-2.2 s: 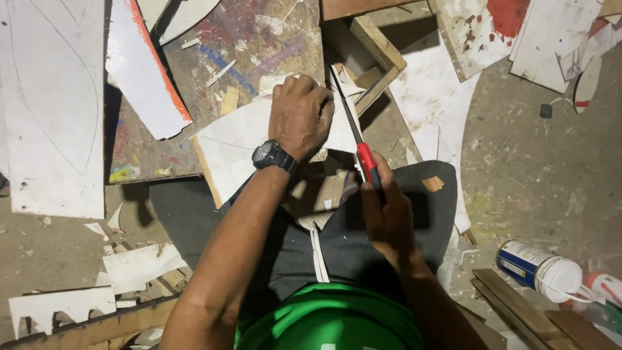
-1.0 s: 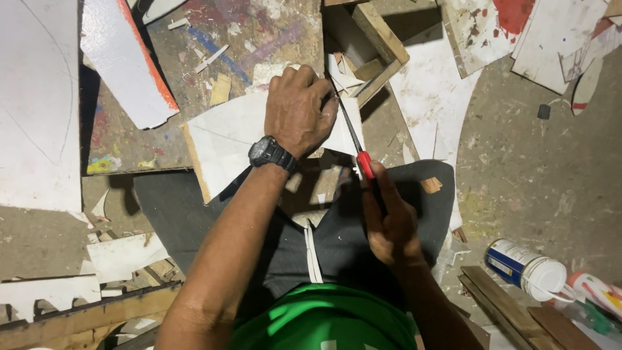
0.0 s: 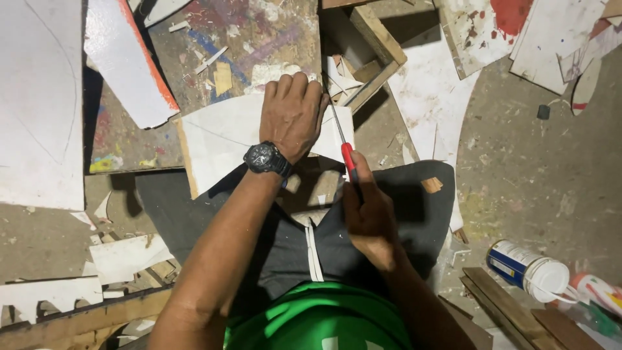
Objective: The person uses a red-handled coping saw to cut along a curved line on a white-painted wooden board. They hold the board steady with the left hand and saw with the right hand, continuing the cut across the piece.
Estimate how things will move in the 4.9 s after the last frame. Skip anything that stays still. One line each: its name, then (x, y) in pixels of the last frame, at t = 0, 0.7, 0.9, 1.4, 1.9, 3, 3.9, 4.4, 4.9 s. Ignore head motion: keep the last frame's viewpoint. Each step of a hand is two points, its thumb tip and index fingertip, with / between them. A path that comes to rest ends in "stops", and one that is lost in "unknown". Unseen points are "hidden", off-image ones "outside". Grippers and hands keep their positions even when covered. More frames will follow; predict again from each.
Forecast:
red-handled saw: (345, 145) (338, 148) (338, 147) (331, 128) (348, 143) (350, 170) (334, 141) (331, 138) (344, 168)
left hand: (329, 95)/(314, 101) (296, 91)/(307, 84) (299, 89)/(309, 81) (300, 93)/(309, 81) (295, 97)/(308, 84) (314, 111)/(315, 108) (315, 112)/(315, 105) (313, 116)/(314, 109) (312, 117)/(315, 110)
right hand: (348, 188)/(352, 156) (339, 184)/(347, 153) (340, 186)/(350, 156) (337, 164)/(343, 132) (358, 185)/(366, 151) (356, 220)/(365, 182) (341, 181)/(352, 148) (334, 171)/(343, 144) (350, 215)/(355, 177)

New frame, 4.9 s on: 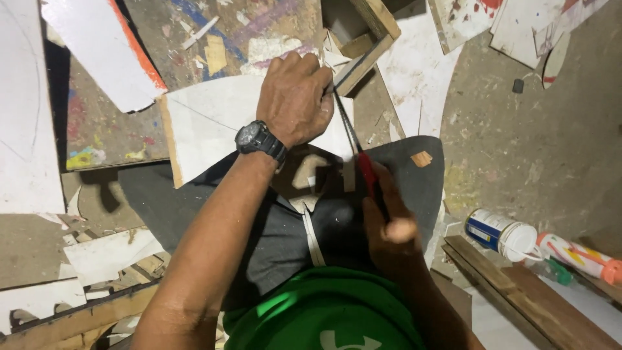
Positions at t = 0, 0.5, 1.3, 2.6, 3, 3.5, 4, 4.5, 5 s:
red-handled saw: (361, 153) (355, 156) (343, 122) (339, 121) (343, 126) (331, 100) (333, 100) (342, 98) (352, 152)
left hand: (319, 98)/(322, 90) (320, 97)/(322, 90) (321, 95)/(322, 91) (310, 83)/(318, 72) (308, 80)/(318, 64) (320, 82)/(320, 58) (313, 79)/(319, 63) (313, 84)/(322, 68) (305, 75)/(316, 67)
right hand: (369, 202)/(373, 162) (363, 206)/(370, 168) (346, 161)/(357, 126) (344, 155)/(347, 120) (352, 166)/(358, 128) (335, 132)/(337, 98) (340, 129)/(344, 98) (348, 135)/(353, 100) (358, 201)/(366, 158)

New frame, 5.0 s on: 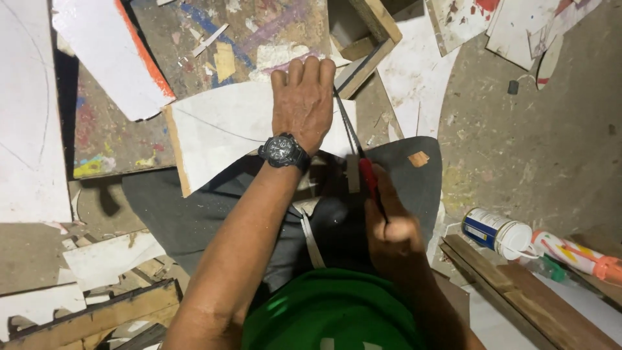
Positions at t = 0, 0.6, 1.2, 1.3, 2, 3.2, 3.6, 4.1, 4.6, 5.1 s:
red-handled saw: (363, 158) (348, 126) (362, 91) (371, 124) (366, 151) (346, 118) (342, 102) (367, 153) (353, 139) (344, 110)
right hand: (368, 207)/(377, 165) (353, 160)/(358, 125) (370, 131)/(373, 93) (371, 164)/(372, 122) (369, 199)/(377, 157) (348, 152)/(347, 115) (346, 134)/(344, 97) (373, 195)/(373, 154) (355, 171)/(356, 138) (346, 141)/(346, 107)

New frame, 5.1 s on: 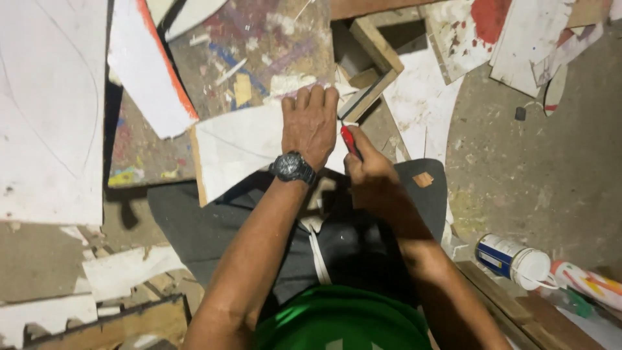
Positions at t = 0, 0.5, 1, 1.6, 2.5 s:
red-handled saw: (346, 130) (371, 151) (365, 172) (353, 153) (399, 138)
right hand: (348, 157)/(348, 127) (374, 193)/(376, 154) (373, 212)/(377, 173) (353, 179)/(355, 150) (392, 176)/(415, 145)

